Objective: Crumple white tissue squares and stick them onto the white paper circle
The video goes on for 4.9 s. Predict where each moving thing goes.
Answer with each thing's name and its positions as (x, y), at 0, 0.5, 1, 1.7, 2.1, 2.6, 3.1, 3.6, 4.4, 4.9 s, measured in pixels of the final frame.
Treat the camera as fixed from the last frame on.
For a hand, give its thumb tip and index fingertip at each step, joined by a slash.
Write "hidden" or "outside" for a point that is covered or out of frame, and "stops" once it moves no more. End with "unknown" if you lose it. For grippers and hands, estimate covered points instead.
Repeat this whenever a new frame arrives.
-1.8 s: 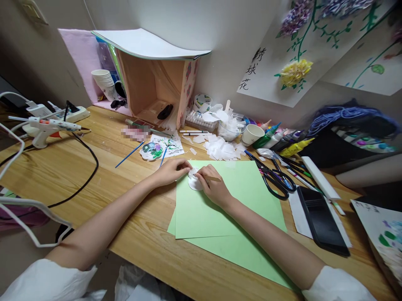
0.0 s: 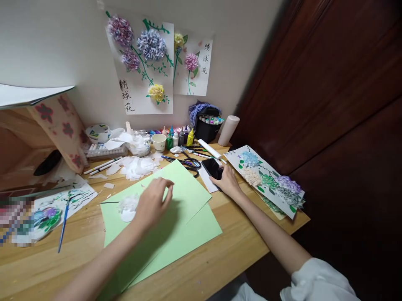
flat wooden craft stick: (143, 186) (143, 186) (143, 186) (143, 186) (143, 186) (143, 186) (155, 194) (159, 188) (121, 201) (106, 217)
white tissue square: hidden hidden hidden hidden hidden hidden (158, 170) (142, 164) (121, 210) hidden
left hand: (172, 189)/(173, 188) (188, 215)/(186, 220) (188, 215)/(187, 220) (189, 215)/(187, 220) (170, 211)/(173, 212) (132, 172)/(132, 175) (159, 174)/(159, 173) (143, 165)/(141, 167) (119, 220)/(121, 214) (120, 216)/(121, 209)
right hand: (211, 177)/(219, 168) (214, 178)/(224, 177) (216, 184)/(222, 179) (210, 186)/(223, 171) (194, 187)/(192, 179) (164, 201)/(164, 197) (168, 200)/(166, 200) (169, 195)/(167, 195) (140, 199)/(129, 194) (141, 209)/(136, 213)

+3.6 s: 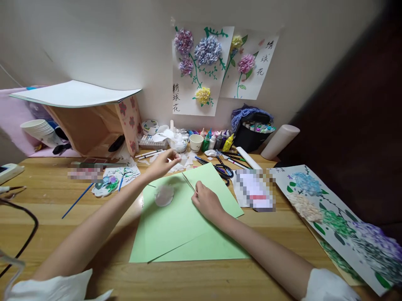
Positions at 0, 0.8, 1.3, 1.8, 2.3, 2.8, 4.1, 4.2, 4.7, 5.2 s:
flat wooden craft stick: (190, 184) (160, 185) (151, 194) (152, 194) (151, 195) (156, 191) (167, 183) (167, 183) (168, 180) (168, 179)
white tissue square: (180, 158) (157, 193) hidden hidden hidden hidden hidden hidden hidden hidden
white tissue square: hidden hidden hidden hidden hidden hidden (155, 157) (155, 157) (147, 154) (151, 156)
left hand: (181, 159)/(179, 161) (154, 200)/(156, 196) (155, 197)/(156, 191) (155, 198)/(156, 191) (155, 197)/(156, 190) (152, 195)/(156, 191) (154, 159)/(156, 159) (154, 158)/(155, 158) (144, 151)/(143, 152) (149, 158)/(148, 159)
right hand: (198, 193)/(196, 193) (174, 189)/(166, 181) (174, 198)/(169, 199) (172, 193)/(168, 197) (172, 195)/(168, 198) (174, 188)/(171, 194) (182, 178)/(178, 183) (182, 178)/(178, 183) (183, 175)/(179, 179) (184, 175)/(181, 178)

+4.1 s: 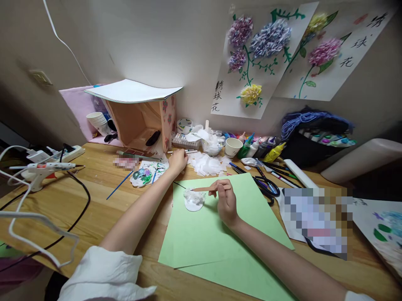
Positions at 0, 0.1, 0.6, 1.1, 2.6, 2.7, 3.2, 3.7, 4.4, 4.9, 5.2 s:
flat wooden craft stick: (208, 189) (208, 189) (210, 185) (211, 185) (207, 198) (207, 198) (204, 200) (209, 195) (208, 194) (216, 186) (216, 188)
left hand: (186, 158)/(187, 158) (186, 156)/(187, 157) (179, 149)/(178, 149) (184, 156)/(183, 157) (183, 190)/(183, 194) (183, 190)/(183, 194) (184, 191)/(184, 194) (182, 191)/(184, 194) (182, 191)/(184, 194) (198, 169)/(195, 171) (202, 167)/(199, 168)
right hand: (219, 185)/(214, 189) (220, 185)/(214, 189) (221, 181)/(216, 186) (223, 182)/(218, 185) (212, 195)/(208, 199) (215, 195)/(210, 199) (209, 200)/(205, 203) (219, 190)/(211, 198) (214, 189)/(208, 195) (230, 179)/(225, 186) (229, 182)/(223, 187)

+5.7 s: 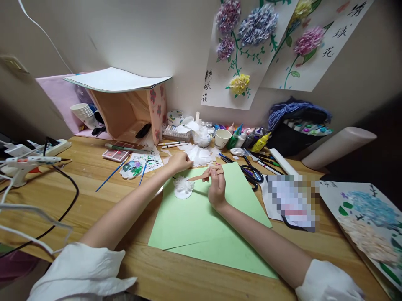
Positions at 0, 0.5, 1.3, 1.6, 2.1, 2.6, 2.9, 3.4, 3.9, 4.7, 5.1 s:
flat wooden craft stick: (202, 176) (203, 176) (205, 190) (204, 194) (201, 193) (199, 190) (199, 186) (202, 186) (197, 188) (201, 183) (209, 176)
white tissue square: (193, 161) (190, 150) (191, 183) (191, 185) (192, 185) (190, 184) hidden hidden hidden hidden hidden
left hand: (192, 163)/(188, 166) (192, 152)/(188, 155) (188, 193)/(187, 193) (191, 195)/(189, 195) (191, 191)/(189, 191) (190, 187)/(187, 185) (173, 170)/(173, 177) stops
right hand: (215, 170)/(209, 175) (215, 169)/(209, 175) (215, 184)/(210, 190) (211, 192)/(207, 197) (204, 194)/(202, 197) (202, 189)/(200, 192) (203, 182)/(200, 186) (210, 181)/(205, 186) (201, 185)/(197, 189) (207, 177)/(203, 182) (222, 165)/(218, 173)

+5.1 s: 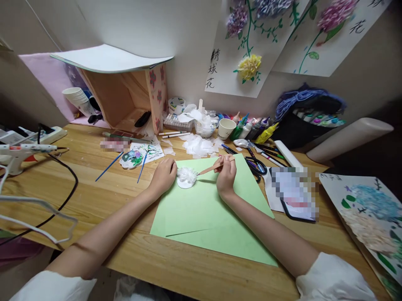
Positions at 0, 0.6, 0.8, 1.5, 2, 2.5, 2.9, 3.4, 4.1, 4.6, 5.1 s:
flat wooden craft stick: (212, 168) (212, 173) (211, 180) (203, 179) (204, 173) (204, 175) (199, 179) (209, 174) (211, 166) (244, 157) (265, 166)
white tissue square: hidden hidden hidden hidden hidden hidden hidden hidden (196, 144) (198, 142) (210, 138)
left hand: (176, 164)/(175, 170) (175, 164)/(176, 171) (175, 164)/(176, 171) (175, 165)/(176, 171) (176, 165)/(176, 170) (176, 164)/(175, 170) (176, 165)/(176, 170) (176, 165)/(176, 171) (196, 148)/(194, 148) (199, 145)/(197, 147) (211, 138)/(206, 139)
right hand: (226, 156)/(221, 164) (225, 163)/(219, 171) (223, 171)/(218, 178) (210, 174)/(206, 179) (211, 165)/(207, 172) (211, 169)/(206, 175) (198, 180)/(195, 184) (221, 166)/(214, 173) (224, 153)/(220, 161) (249, 150)/(238, 153) (273, 181)/(264, 170)

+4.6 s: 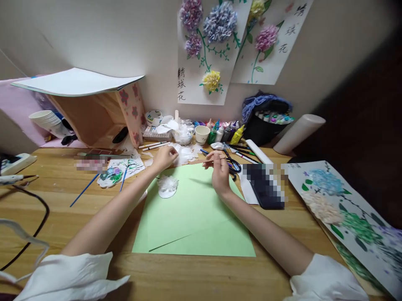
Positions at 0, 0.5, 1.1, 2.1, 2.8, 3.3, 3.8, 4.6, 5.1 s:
flat wooden craft stick: (214, 161) (237, 165) (206, 174) (192, 185) (191, 184) (190, 184) (193, 183) stops
white tissue square: (177, 150) (184, 147) (184, 184) (163, 180) hidden hidden hidden hidden hidden
left hand: (178, 154)/(177, 156) (184, 147)/(182, 148) (185, 181)/(183, 184) (161, 177)/(161, 178) (153, 188)/(154, 186) (153, 187)/(154, 186) (153, 187)/(154, 187) (152, 165)/(152, 165) (149, 163)/(151, 161)
right hand: (217, 154)/(209, 158) (245, 178)/(237, 169) (218, 177)/(208, 178) (200, 182)/(195, 190) (202, 179)/(196, 188) (198, 181)/(193, 189) (205, 177)/(199, 186) (206, 174)/(201, 183) (206, 174)/(200, 182)

